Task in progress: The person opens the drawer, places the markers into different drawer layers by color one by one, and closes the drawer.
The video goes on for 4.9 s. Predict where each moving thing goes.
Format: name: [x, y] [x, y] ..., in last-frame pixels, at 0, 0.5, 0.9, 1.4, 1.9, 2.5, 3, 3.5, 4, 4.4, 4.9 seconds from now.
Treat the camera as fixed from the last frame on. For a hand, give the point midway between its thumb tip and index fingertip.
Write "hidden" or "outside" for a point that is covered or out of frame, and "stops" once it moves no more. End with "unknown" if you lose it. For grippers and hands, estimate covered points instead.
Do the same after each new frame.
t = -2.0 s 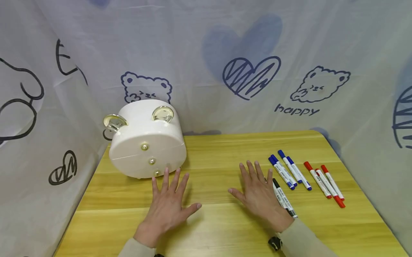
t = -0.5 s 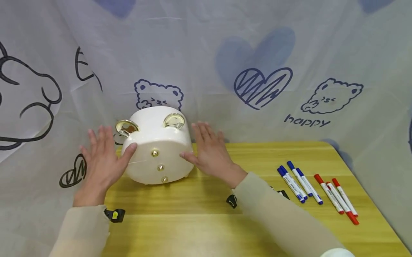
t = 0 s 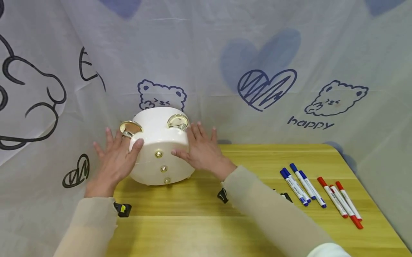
white bear-eared drawer organizer: [162, 145] [171, 146] [181, 145] [196, 145] [211, 146] [224, 146] [228, 147] stops
white top drawer with gold knob: [160, 153] [171, 153] [180, 153] [196, 153] [211, 154] [225, 155] [230, 155] stops
left hand: [137, 135] [149, 134] [159, 135] [175, 135] unknown
right hand: [180, 137] [190, 140] [199, 141] [215, 141] [229, 143] [243, 143] [248, 143] stops

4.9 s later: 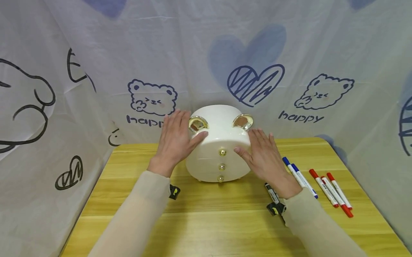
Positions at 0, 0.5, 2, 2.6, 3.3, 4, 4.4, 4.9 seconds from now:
white top drawer with gold knob: [222, 151] [222, 151] [222, 151] [222, 151] [222, 150] [222, 154] [223, 160] [225, 170]
right hand: [239, 138] [240, 138] [244, 147] [233, 154] [222, 150] [222, 155] [222, 162] [226, 175]

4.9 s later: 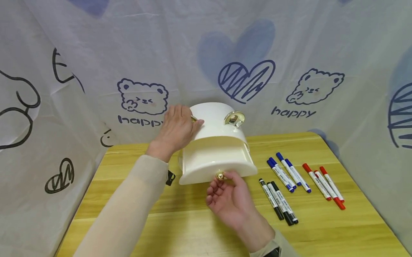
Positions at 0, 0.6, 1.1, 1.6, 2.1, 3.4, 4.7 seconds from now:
white top drawer with gold knob: [218, 168] [218, 174] stops
right hand: [219, 172] [219, 179] [219, 180] [218, 182] [219, 182] [249, 180] [280, 179]

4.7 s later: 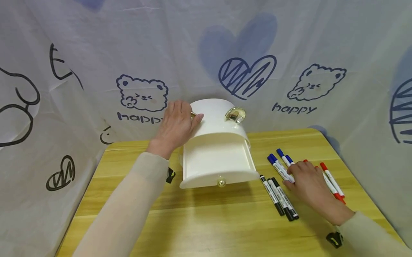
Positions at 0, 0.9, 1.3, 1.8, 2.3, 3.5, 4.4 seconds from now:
black-capped marker: [285, 198] [285, 198] [286, 198] [286, 197] [287, 196] [285, 184] [282, 158]
right hand: [281, 175] [282, 191] [281, 191] [280, 191] [281, 190] [279, 178] [278, 154]

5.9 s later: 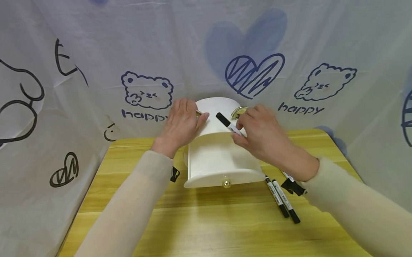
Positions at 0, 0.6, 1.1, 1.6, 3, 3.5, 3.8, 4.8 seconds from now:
black-capped marker: [236, 131] [226, 145] [225, 152] [225, 153] [216, 163] stops
right hand: [234, 132] [224, 146] [226, 153] [224, 152] [227, 138] [258, 138] [273, 149] [283, 177]

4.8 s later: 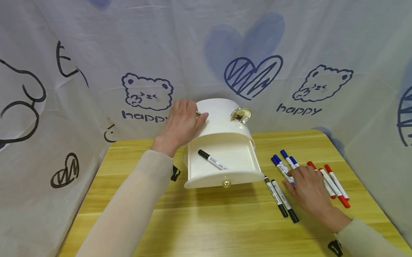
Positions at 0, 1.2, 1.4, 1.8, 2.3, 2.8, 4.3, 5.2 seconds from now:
black-capped marker: [285, 201] [285, 201] [285, 200] [286, 198] [286, 195] [286, 195] [287, 187] [290, 163]
right hand: [282, 177] [283, 196] [281, 196] [281, 195] [280, 192] [280, 191] [283, 185] [285, 164]

